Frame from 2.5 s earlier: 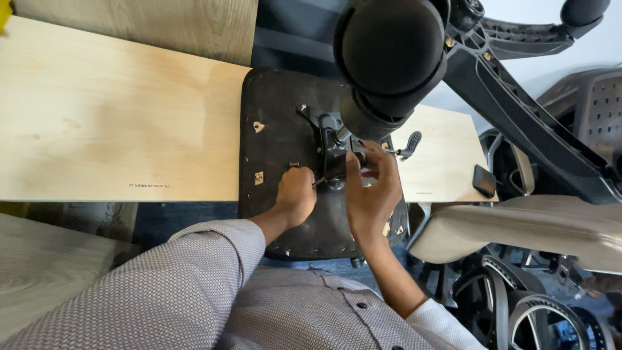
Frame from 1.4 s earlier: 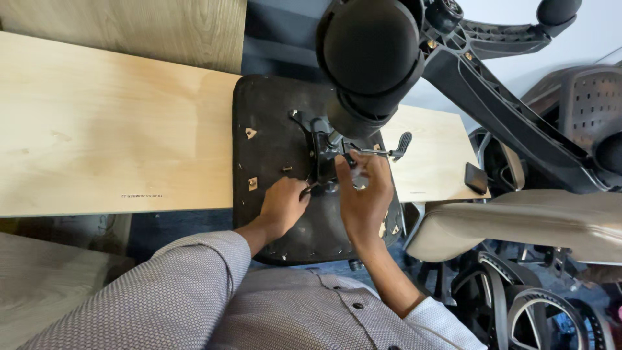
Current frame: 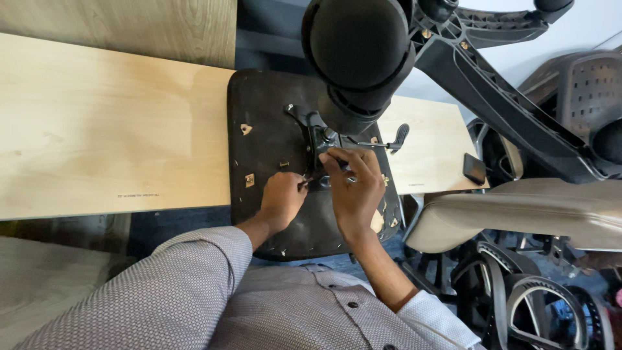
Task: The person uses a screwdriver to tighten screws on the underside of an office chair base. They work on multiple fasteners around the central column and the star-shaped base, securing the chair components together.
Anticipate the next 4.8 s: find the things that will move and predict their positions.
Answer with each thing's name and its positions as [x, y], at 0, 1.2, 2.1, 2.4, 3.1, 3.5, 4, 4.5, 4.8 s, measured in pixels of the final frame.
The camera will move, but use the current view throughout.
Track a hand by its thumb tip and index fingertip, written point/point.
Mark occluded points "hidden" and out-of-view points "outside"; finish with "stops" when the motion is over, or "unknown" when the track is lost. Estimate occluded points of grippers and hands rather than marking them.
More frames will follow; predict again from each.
round black tension knob: [336, 161] [353, 165] [347, 174] [347, 172] [350, 169] stops
right hand: [327, 158]/[332, 149] [344, 157]/[349, 153] [334, 169]/[342, 158] [335, 169]/[344, 153] [338, 171]/[351, 161] [339, 170]/[348, 156] [335, 172]/[347, 160] [338, 174]/[346, 164] [342, 169]/[348, 157]

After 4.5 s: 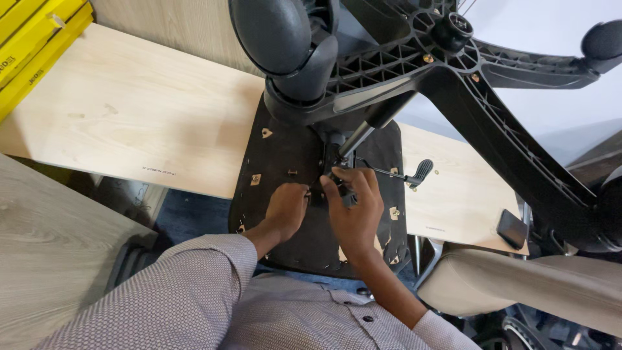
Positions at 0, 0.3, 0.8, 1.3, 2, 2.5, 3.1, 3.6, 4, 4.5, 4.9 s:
round black tension knob: [338, 180] [339, 177] [337, 167] [339, 166] [339, 171] [335, 171] [334, 175] [335, 174] [342, 174] [333, 179] [330, 179]
right hand: [326, 180]/[337, 171] [329, 174]/[336, 164] [325, 165]/[335, 155] [328, 161]/[339, 153] [330, 168]/[340, 160] [327, 169]/[337, 155] [322, 172]/[335, 168] [325, 172]/[339, 165] [333, 169]/[342, 166] [321, 178]/[334, 169] [318, 179]/[328, 171]

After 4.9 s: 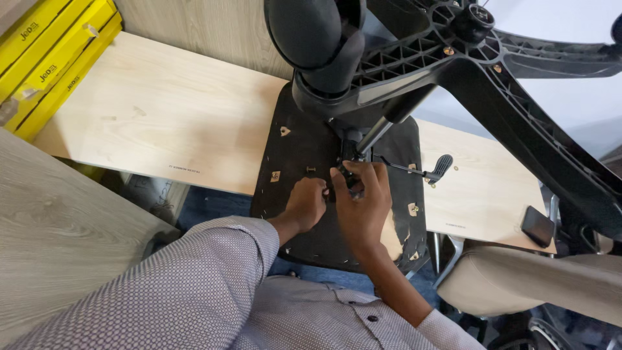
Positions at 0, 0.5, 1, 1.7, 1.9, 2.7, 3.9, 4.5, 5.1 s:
round black tension knob: [348, 175] [355, 171] [359, 172] [354, 172] [355, 172] [359, 173] [349, 167] [337, 166] [339, 163]
right hand: [336, 174]/[347, 166] [345, 169]/[353, 162] [346, 169]/[357, 166] [345, 173]/[353, 160] [345, 172]/[356, 165] [347, 174]/[358, 166] [343, 168]/[352, 157] [329, 165]/[339, 158] [331, 162]/[342, 158]

